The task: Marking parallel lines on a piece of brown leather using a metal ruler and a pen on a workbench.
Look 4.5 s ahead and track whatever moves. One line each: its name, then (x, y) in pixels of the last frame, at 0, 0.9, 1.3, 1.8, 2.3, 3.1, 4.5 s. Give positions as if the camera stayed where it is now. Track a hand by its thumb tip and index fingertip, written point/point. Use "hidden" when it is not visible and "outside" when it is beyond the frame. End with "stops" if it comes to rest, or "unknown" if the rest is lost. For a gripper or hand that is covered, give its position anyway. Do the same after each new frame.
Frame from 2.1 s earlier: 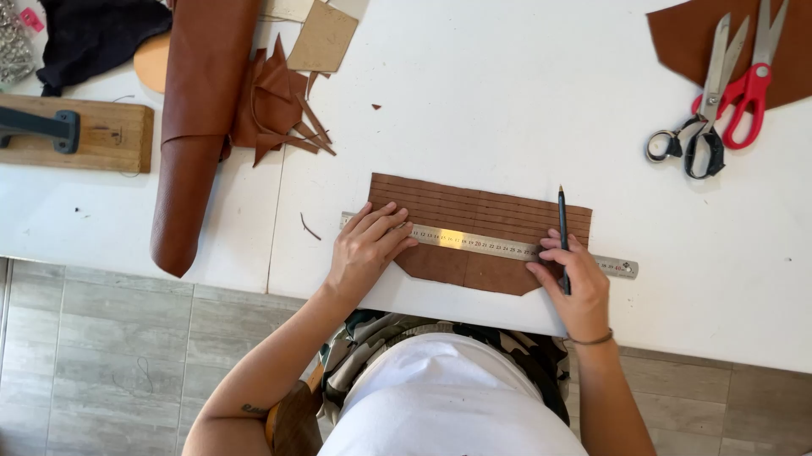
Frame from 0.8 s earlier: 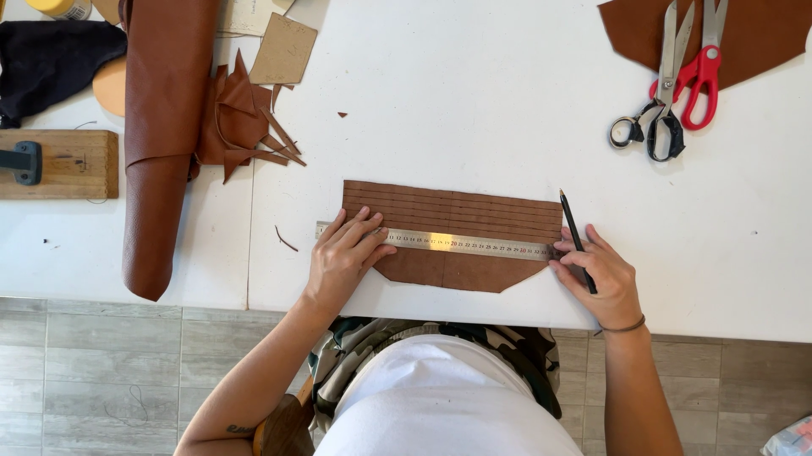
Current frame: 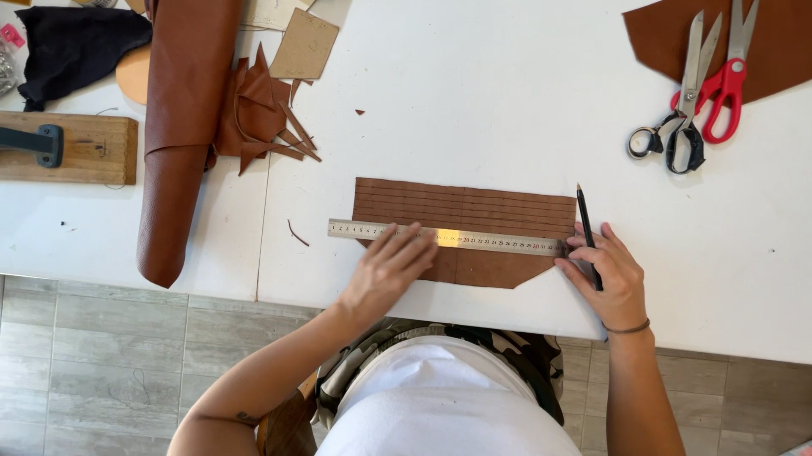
black pen: (589, 237) (597, 232) (600, 234) (583, 234) (400, 213) (393, 212) (621, 236)
right hand: (558, 260)/(572, 259) (559, 254)/(579, 253) (563, 254)/(581, 253) (595, 240)/(580, 221) (401, 213)/(399, 210) (392, 212)/(390, 210) (623, 236)/(624, 236)

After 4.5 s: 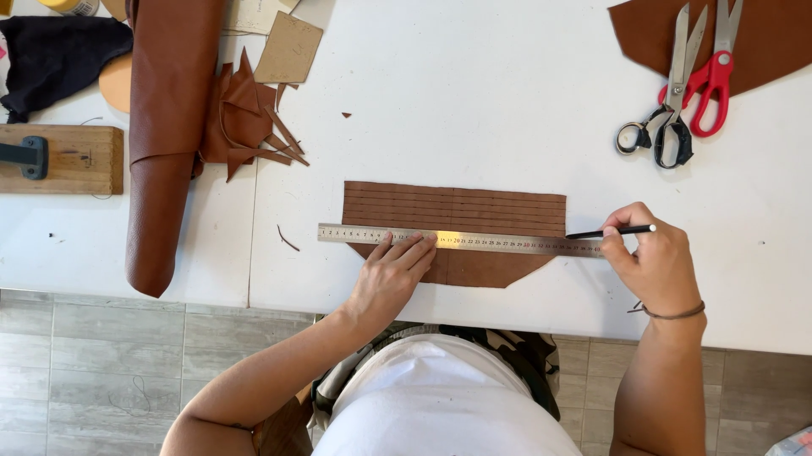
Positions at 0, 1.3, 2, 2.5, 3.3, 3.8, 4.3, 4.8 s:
black pen: (610, 232) (524, 205) (527, 206) (528, 206) (528, 207) (529, 207) (528, 207) (591, 206)
left hand: (409, 262)/(433, 250) (420, 239)/(420, 229) (413, 242)/(421, 227) (416, 244)/(424, 233) (416, 243)/(423, 233) (390, 222)/(390, 212) (392, 227)/(390, 213) (390, 228)/(388, 213)
right hand: (612, 231)/(614, 231) (499, 233)/(507, 231) (499, 236)/(510, 236) (500, 234)/(512, 234) (500, 235)/(511, 237) (500, 235)/(512, 237) (500, 234)/(512, 236) (551, 242)/(572, 231)

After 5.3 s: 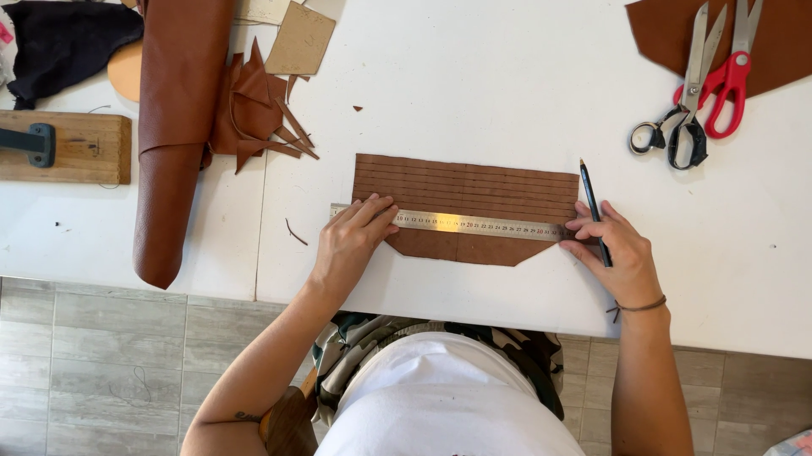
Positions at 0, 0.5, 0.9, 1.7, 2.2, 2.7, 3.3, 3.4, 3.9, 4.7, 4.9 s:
black pen: (595, 213) (598, 210) (593, 212) (589, 216) (591, 215) (431, 201) (385, 203) (390, 202) (459, 205) (583, 218) (614, 222)
left hand: (396, 224)/(395, 209) (394, 224)/(394, 210) (383, 228)/(372, 194) (362, 224)/(360, 208) (371, 232)/(365, 210) (438, 259)/(435, 239) (437, 257)/(430, 243) (438, 256)/(431, 241) (445, 262)/(439, 237) stops
right hand: (564, 241)/(579, 239) (563, 240)/(579, 236) (561, 244)/(577, 238) (560, 245)/(577, 241) (561, 247)/(573, 239) (428, 206)/(421, 196) (381, 203)/(378, 199) (385, 204)/(383, 200) (452, 206)/(455, 203) (581, 216)/(580, 217) (614, 222)/(609, 221)

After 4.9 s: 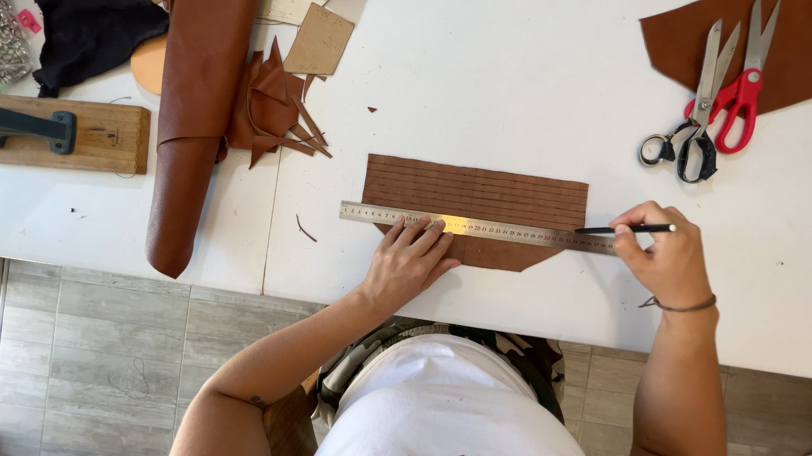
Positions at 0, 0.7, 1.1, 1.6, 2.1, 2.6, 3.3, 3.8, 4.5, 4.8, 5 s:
black pen: (624, 229) (560, 225) (559, 228) (556, 226) (555, 225) (562, 226) (595, 230) (601, 228) (596, 230) stops
left hand: (460, 259)/(447, 237) (447, 247)/(449, 231) (439, 246)/(445, 243) (440, 248)/(447, 241) (439, 248)/(446, 240) (442, 246)/(447, 240) (442, 246)/(447, 239) (440, 246)/(447, 240) (437, 247)/(445, 241) (428, 244)/(442, 243) (429, 243)/(442, 244)
right hand: (624, 229)/(619, 228) (532, 249)/(540, 235) (530, 248)/(538, 241) (528, 248)/(535, 243) (528, 248)/(535, 243) (533, 247)/(543, 242) (561, 252)/(576, 247) (565, 253)/(585, 248) (560, 253)/(577, 251) stops

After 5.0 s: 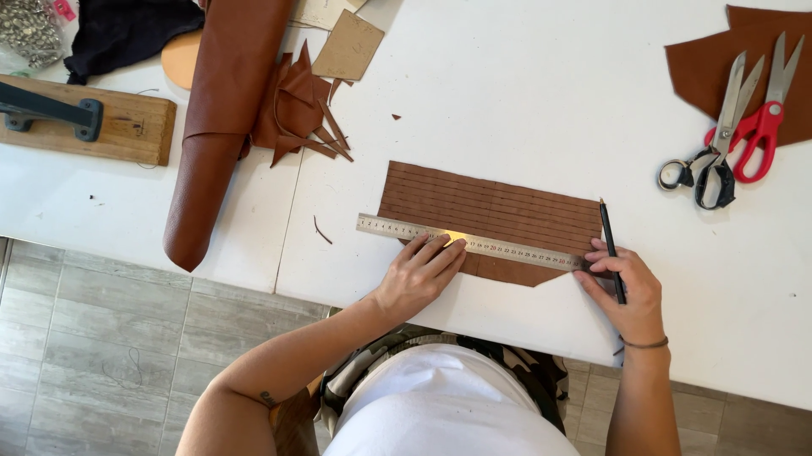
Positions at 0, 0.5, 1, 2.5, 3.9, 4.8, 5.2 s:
black pen: (612, 251) (507, 221) (427, 219) (531, 228) (658, 250) (562, 247) (562, 249)
left hand: (448, 254)/(461, 255) (456, 259)/(465, 253) (457, 255)/(458, 258) (458, 258)/(467, 251) (457, 254)/(464, 252) (462, 265)/(463, 269) (461, 264)/(464, 266)
right hand: (579, 275)/(593, 268) (512, 220)/(494, 215) (425, 221)/(424, 216) (523, 223)/(526, 229) (659, 243)/(653, 246) (530, 268)/(542, 261) (528, 272)/(543, 266)

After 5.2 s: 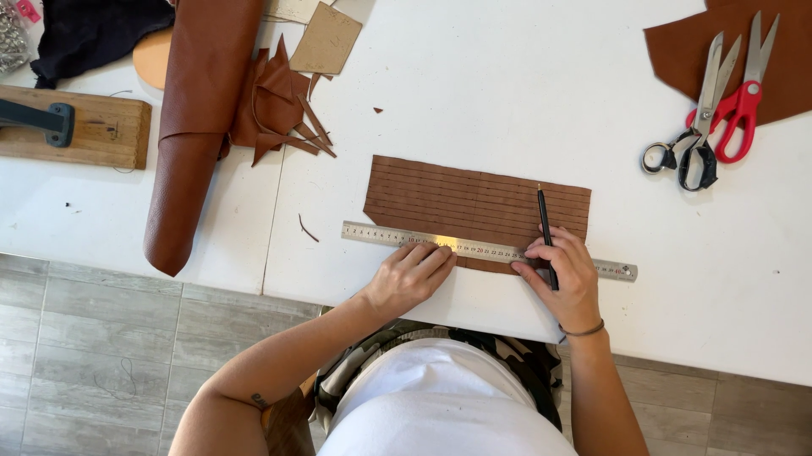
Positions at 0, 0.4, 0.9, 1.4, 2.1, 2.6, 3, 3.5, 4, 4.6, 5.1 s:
metal ruler: (488, 251) (487, 253) (488, 252) (487, 254) (485, 265) (569, 198) (554, 218) (504, 204) (500, 203) (529, 199) (525, 206)
black pen: (547, 237) (620, 241) (586, 228) (547, 242) (515, 232) (650, 201) (612, 191) (533, 171) (522, 183) (578, 183) (580, 189)
brown leather piece with ruled lines: (475, 217) (475, 217) (475, 217) (475, 217) (475, 217) (473, 210) (462, 206) (483, 219) stops
left hand: (446, 257)/(450, 259) (460, 275)/(446, 272) (460, 263)/(454, 244) (459, 262)/(455, 239) (458, 258)/(447, 257) (429, 230)/(427, 200) (412, 223)/(413, 196) (437, 243)/(434, 231) (435, 234)/(429, 211) (434, 236)/(427, 217) (433, 234)/(420, 208)
right hand: (514, 261)/(528, 255) (599, 264)/(598, 244) (533, 247)/(549, 230) (503, 272)/(513, 249) (491, 269)/(497, 266) (571, 218)/(594, 205) (544, 232)/(571, 215) (507, 202)/(511, 199) (498, 209)/(499, 202) (541, 210)/(546, 206) (539, 214)/(546, 212)

